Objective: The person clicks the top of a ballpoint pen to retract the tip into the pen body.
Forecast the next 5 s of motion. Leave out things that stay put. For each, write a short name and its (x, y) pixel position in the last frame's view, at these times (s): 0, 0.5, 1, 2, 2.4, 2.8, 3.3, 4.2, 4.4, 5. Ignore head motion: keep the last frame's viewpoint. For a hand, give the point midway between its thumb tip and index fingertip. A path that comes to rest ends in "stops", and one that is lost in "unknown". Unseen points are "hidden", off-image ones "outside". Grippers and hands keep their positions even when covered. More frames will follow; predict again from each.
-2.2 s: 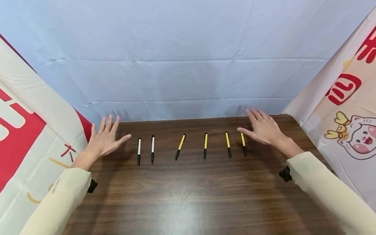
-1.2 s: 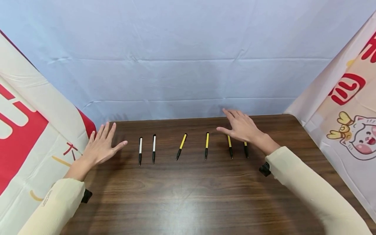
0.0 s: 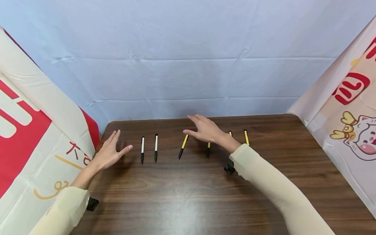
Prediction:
left hand: (130, 138) (135, 143) (140, 148) (144, 151) (145, 152) (146, 152) (147, 152) (147, 153) (147, 152) (146, 148)
right hand: (190, 124) (177, 127) (165, 130) (149, 138) (148, 138) (147, 137) (146, 139) (146, 133) stops

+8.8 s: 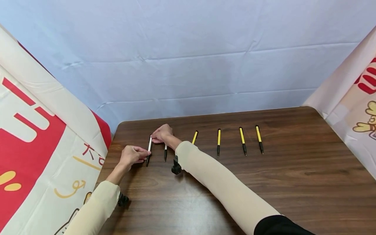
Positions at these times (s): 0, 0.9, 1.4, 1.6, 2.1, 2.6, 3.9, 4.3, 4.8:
left hand: (154, 153) (154, 154) (151, 151) (151, 148) (158, 148) (165, 149) (170, 151) stops
right hand: (156, 135) (156, 139) (158, 136) (159, 134) (165, 132) (172, 133) stops

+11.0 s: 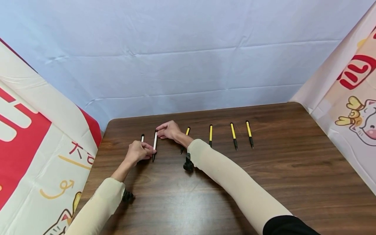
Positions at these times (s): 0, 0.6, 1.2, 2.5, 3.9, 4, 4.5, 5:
yellow ballpoint pen with black grip: (187, 132) (187, 132) (187, 132) (187, 132) (187, 132) (185, 142) stops
left hand: (160, 151) (159, 152) (158, 149) (177, 141) (186, 143) stops
right hand: (160, 132) (161, 133) (163, 132) (188, 124) (193, 127) stops

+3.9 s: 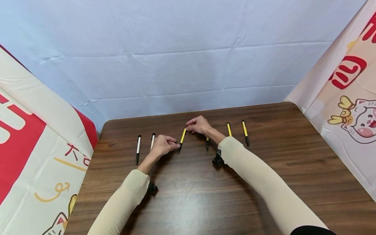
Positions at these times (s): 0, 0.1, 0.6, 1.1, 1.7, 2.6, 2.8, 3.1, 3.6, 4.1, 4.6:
right hand: (190, 127) (190, 127) (190, 128) (188, 128) (185, 125) (183, 123) (182, 124) stops

